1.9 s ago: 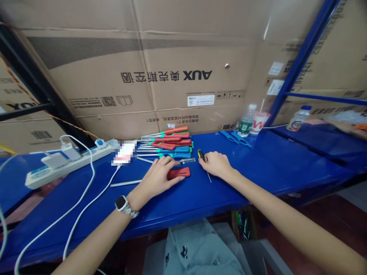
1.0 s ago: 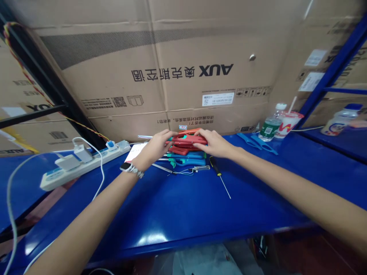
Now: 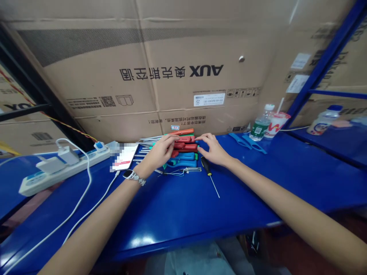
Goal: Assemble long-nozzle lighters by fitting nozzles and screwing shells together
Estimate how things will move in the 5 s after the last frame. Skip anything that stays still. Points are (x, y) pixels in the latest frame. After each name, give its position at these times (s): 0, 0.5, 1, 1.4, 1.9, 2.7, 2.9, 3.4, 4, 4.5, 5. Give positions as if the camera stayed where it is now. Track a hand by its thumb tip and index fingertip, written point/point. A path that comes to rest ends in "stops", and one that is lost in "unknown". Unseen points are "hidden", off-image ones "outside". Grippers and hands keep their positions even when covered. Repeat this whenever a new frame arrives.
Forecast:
blue lighter shell half: (255, 144) (255, 144) (242, 142) (226, 145) (227, 144) (169, 172) (173, 185) (176, 192) stops
blue lighter shell half: (240, 141) (240, 141) (232, 137) (216, 147) (214, 154) stops
metal nozzle with wired gas tank: (175, 173) (175, 173) (175, 173) (175, 173) (175, 173) (175, 173) (171, 174) (164, 177) (166, 175) (163, 176) (160, 178)
left hand: (173, 143)/(182, 140) (225, 141)/(231, 142) (227, 142)/(233, 144) (213, 149)/(219, 150) (218, 146)/(220, 136) (176, 162)/(166, 167) (159, 165)/(152, 166) (156, 171)/(163, 170) (158, 174)/(160, 174) (152, 177)/(158, 176) (155, 167)/(157, 178)
right hand: (199, 147)/(194, 141) (239, 150)/(242, 142) (239, 151)/(235, 146) (233, 152)/(228, 147) (237, 146)/(232, 145) (179, 182)/(175, 173) (183, 181)/(176, 181) (188, 176)/(186, 175) (188, 174)/(187, 171) (183, 175)/(183, 174) (180, 177)/(176, 176)

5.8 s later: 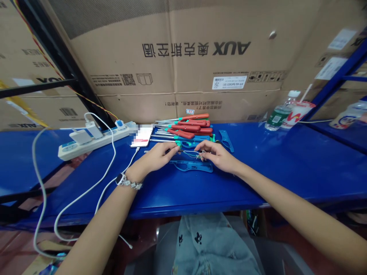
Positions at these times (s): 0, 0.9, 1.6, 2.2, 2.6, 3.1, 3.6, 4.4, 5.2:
metal nozzle with wired gas tank: (185, 152) (185, 151) (186, 151) (187, 150) (190, 152) (189, 152) (186, 151) (185, 148) (183, 160)
left hand: (181, 147)/(175, 157) (181, 154)/(186, 151) (188, 156)/(187, 152) (188, 154)/(187, 152) (190, 155)/(189, 155) (183, 153)/(191, 151) (182, 152)/(185, 154) (181, 145)/(180, 149) (179, 160)/(178, 166)
right hand: (200, 154)/(196, 152) (203, 150)/(197, 152) (203, 150)/(197, 152) (203, 149)/(198, 151) (201, 152)/(194, 154) (200, 155)/(195, 148) (199, 153)/(196, 153) (198, 153)/(197, 152) (196, 171)/(194, 165)

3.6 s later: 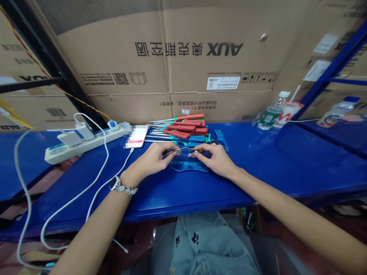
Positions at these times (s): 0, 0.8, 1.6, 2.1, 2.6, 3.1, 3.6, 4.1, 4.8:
blue lighter shell half: (189, 166) (189, 166) (186, 167) (185, 168) (184, 170) (185, 169) (188, 168) (198, 165) (194, 166)
metal nozzle with wired gas tank: (182, 151) (181, 148) (178, 161) (178, 162) (185, 165) (186, 166) (188, 164) (189, 160) (191, 165)
left hand: (177, 153)/(181, 155) (177, 146)/(176, 150) (174, 161)/(174, 167) (175, 159)/(174, 167) (186, 177)/(183, 170) (186, 174)/(186, 174) (189, 171)/(188, 170) stops
right hand: (194, 153)/(192, 153) (193, 154)/(193, 152) (192, 171)/(189, 166) (188, 170)/(190, 170) (188, 173)/(190, 173) (190, 173)/(192, 175) (195, 175)/(188, 170) (193, 158)/(189, 155) (200, 167)/(193, 167)

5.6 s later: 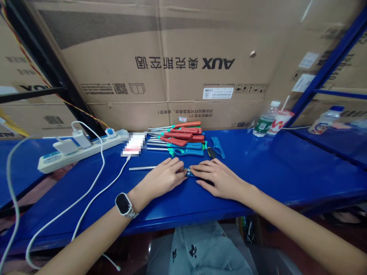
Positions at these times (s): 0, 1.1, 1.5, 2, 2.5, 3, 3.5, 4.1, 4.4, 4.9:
blue lighter shell half: (190, 173) (184, 172) (179, 171) (179, 174) (180, 173) (181, 173) (179, 172) (181, 172) stops
metal nozzle with wired gas tank: (187, 171) (182, 171) (177, 169) (175, 169) (176, 169) (175, 170) (176, 169) stops
left hand: (187, 177)/(186, 174) (182, 179)/(175, 169) (181, 178)/(178, 170) (172, 169)/(178, 171) (171, 168)/(174, 170) (171, 169)/(174, 171) (171, 168)/(175, 172) (169, 171)/(174, 173) (169, 174)/(173, 176) (169, 174)/(174, 174)
right hand: (199, 180)/(189, 173) (194, 174)/(189, 173) (183, 169)/(180, 167) (182, 169)/(180, 172) (181, 169)/(179, 169) (182, 168)/(181, 171) (185, 167)/(187, 172) (186, 166)/(188, 172) (186, 168)/(182, 171) (186, 166)/(186, 168)

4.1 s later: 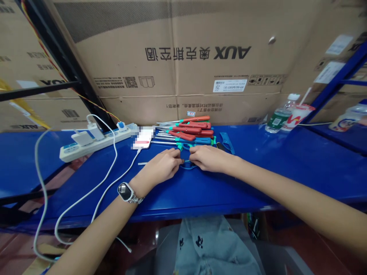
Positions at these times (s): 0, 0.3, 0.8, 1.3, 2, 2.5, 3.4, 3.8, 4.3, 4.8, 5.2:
blue lighter shell half: (189, 166) (189, 166) (191, 165) (196, 164) (189, 163) stops
left hand: (178, 164)/(182, 167) (177, 167)/(181, 169) (178, 167)/(182, 168) (179, 166)/(185, 165) (178, 162)/(184, 165) (180, 162)/(184, 164) (177, 162)/(184, 163) (177, 163)/(181, 160) (176, 162)/(180, 162) (174, 162)/(178, 161) (174, 160)/(181, 159)
right hand: (194, 160)/(196, 167) (194, 162)/(191, 165) (194, 160)/(194, 162) (194, 162)/(193, 160) (194, 164)/(191, 164) (196, 167)/(191, 164) (197, 164)/(192, 163) (197, 168)/(193, 164) (193, 168)/(188, 163) stops

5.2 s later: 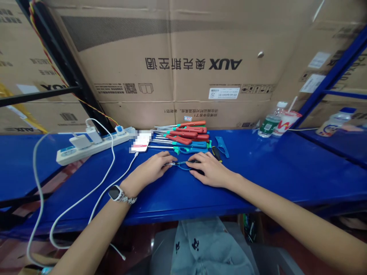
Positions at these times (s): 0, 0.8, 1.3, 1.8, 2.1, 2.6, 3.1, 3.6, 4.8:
left hand: (171, 163)/(178, 162) (173, 164)/(178, 161) (171, 168)/(174, 166) (171, 166)/(172, 166) (172, 167)/(174, 168) (171, 167)/(174, 167) (171, 168)/(173, 169) (170, 168)/(172, 172) (173, 165)/(178, 167)
right hand: (190, 172)/(184, 166) (183, 165)/(178, 162) (178, 165)/(176, 167) (176, 167)/(176, 167) (176, 167)/(177, 168) (177, 168)/(178, 168) (176, 168)/(178, 169) (175, 170)/(172, 171) (181, 169)/(175, 167)

